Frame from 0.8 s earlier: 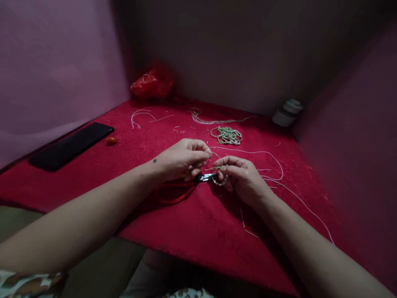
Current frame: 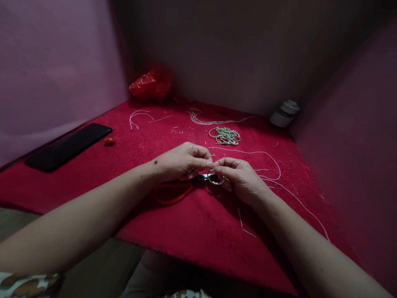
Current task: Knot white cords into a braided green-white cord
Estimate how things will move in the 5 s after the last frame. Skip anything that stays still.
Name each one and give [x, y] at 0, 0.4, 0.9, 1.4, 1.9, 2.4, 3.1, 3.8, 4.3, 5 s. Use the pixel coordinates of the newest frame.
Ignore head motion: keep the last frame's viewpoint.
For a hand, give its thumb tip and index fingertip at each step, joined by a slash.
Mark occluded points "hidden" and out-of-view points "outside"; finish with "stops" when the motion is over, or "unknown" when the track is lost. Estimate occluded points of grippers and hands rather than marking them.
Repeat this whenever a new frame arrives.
small braided green-white cord ring: [216, 177] [216, 177] [216, 176] [218, 174] [220, 174] [222, 169] [219, 176] [218, 177] [217, 185] [217, 194]
scissors with yellow and red handles: [192, 181] [192, 181] [192, 181] [192, 181] [191, 180] [168, 173] [188, 175] [184, 178] [179, 184] [177, 191]
short white cord end: [212, 155] [213, 156] [210, 154] [208, 152] [187, 160] [189, 165] [191, 161] [190, 163] [190, 166] [188, 166]
left hand: [217, 165]/[210, 169] [212, 157]/[207, 162] [206, 144]/[204, 151] [204, 142]/[202, 149] [180, 182]/[178, 185] [158, 184]/[150, 187] [171, 187]/[167, 188] [171, 189]/[165, 193] [163, 191]/[160, 198] [163, 195]/[156, 203]
right hand: [215, 167]/[215, 170] [216, 168]/[217, 169] [217, 171]/[217, 169] [218, 169]/[216, 169] [220, 168]/[220, 168] [222, 164]/[221, 163] [219, 170]/[217, 168] [218, 171]/[216, 170] [215, 178]/[213, 177] [214, 188]/[211, 187]

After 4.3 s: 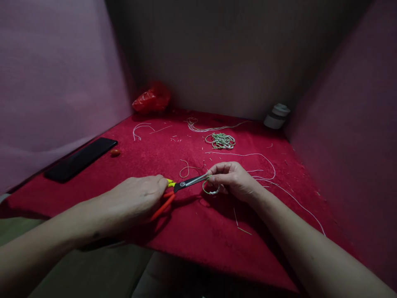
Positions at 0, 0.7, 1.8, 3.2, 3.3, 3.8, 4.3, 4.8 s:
small braided green-white cord ring: [211, 186] [211, 194] [218, 182] [216, 172] [216, 171] [213, 168] [210, 166] [210, 167]
scissors with yellow and red handles: [176, 187] [174, 194] [139, 167] [145, 162] stops
short white cord end: [185, 170] [183, 170] [183, 170] [144, 127] [142, 128] [131, 135] stops
left hand: [162, 195]/[160, 201] [162, 198]/[157, 206] [135, 173]/[123, 181] [147, 119]/[151, 121] [172, 130]/[174, 131] [215, 166]/[212, 171] [207, 163]/[207, 164] [209, 170]/[212, 162]
right hand: [209, 180]/[208, 179] [208, 189]/[206, 189] [215, 176]/[214, 176] [212, 167]/[212, 164] [214, 166]/[212, 161] [213, 165]/[215, 158] [213, 168]/[215, 168] [213, 170]/[214, 169]

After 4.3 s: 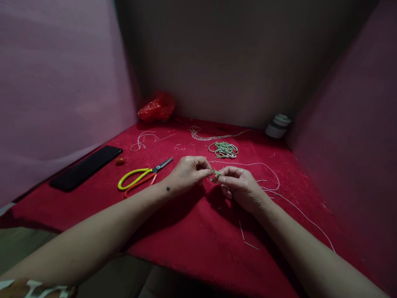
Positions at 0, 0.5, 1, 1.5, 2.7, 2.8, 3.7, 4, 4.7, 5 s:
small braided green-white cord ring: [215, 176] [216, 178] [216, 180] [215, 180] [217, 183] [218, 183] [218, 183] [222, 182] [227, 176] [229, 174]
scissors with yellow and red handles: [151, 172] [151, 172] [151, 172] [151, 172] [151, 172] [151, 172] [151, 172] [151, 172] [180, 154] [194, 144]
left hand: [212, 173]/[212, 174] [215, 181]/[218, 173] [215, 175]/[214, 174] [214, 174]/[213, 171] [217, 179]/[214, 180] [216, 179]/[214, 179] [214, 177]/[213, 177] [202, 164]/[200, 165] unknown
right hand: [219, 179]/[221, 179] [219, 181]/[219, 180] [220, 178]/[216, 179] [217, 181]/[216, 181] [217, 182]/[218, 185] [218, 181]/[218, 185] [218, 176]/[218, 180] [220, 174]/[221, 178] [225, 169]/[225, 174] [228, 166]/[228, 172]

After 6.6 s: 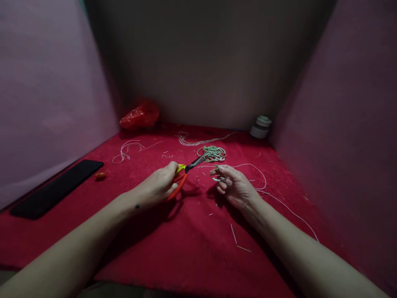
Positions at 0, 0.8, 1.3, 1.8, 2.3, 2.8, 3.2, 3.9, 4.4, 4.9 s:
small braided green-white cord ring: [218, 175] [218, 177] [217, 178] [217, 179] [216, 175] [213, 176] [208, 180] [200, 187] stops
scissors with yellow and red handles: [185, 170] [194, 178] [194, 178] [193, 179] [185, 171] [175, 171] [167, 171] stops
left hand: [182, 182]/[176, 179] [190, 190]/[184, 188] [189, 191]/[184, 188] [189, 192]/[183, 190] [181, 183]/[176, 181] unknown
right hand: [220, 168]/[219, 170] [220, 170]/[225, 172] [219, 172]/[224, 173] [219, 172]/[224, 174] [219, 169]/[220, 170] [217, 170]/[217, 172] [212, 175]/[211, 175] [207, 188]/[205, 179] [207, 188]/[203, 182] [210, 186]/[206, 179]

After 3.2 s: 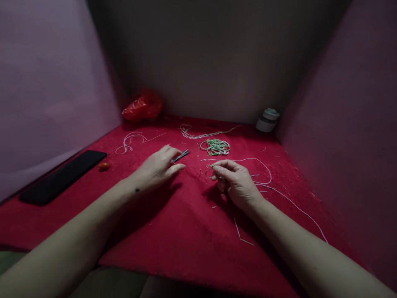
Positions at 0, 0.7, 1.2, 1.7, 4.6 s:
small braided green-white cord ring: [212, 172] [203, 179] [204, 181] [204, 180] hidden
left hand: [184, 168]/[182, 161] [201, 179]/[202, 177] [202, 173]/[199, 180] [200, 171]/[201, 179] [189, 139]/[190, 140]
right hand: [216, 167]/[215, 168] [210, 181]/[209, 171] [210, 181]/[207, 174] [214, 178]/[210, 172] [187, 215]/[184, 216]

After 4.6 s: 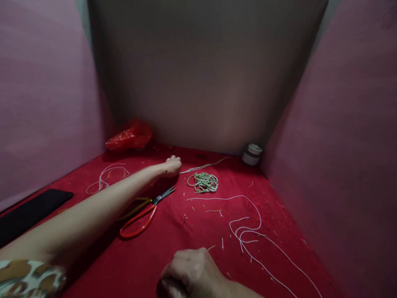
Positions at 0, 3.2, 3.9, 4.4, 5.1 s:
bundle of long white cords: [192, 169] hidden [157, 125] [194, 120] [177, 130]
single long pale cord: hidden [266, 220] [259, 290] outside outside
right hand: [167, 287]/[163, 289] [301, 199]/[309, 193] [259, 264]/[249, 255] [195, 226]/[190, 182] [221, 228]/[212, 227]

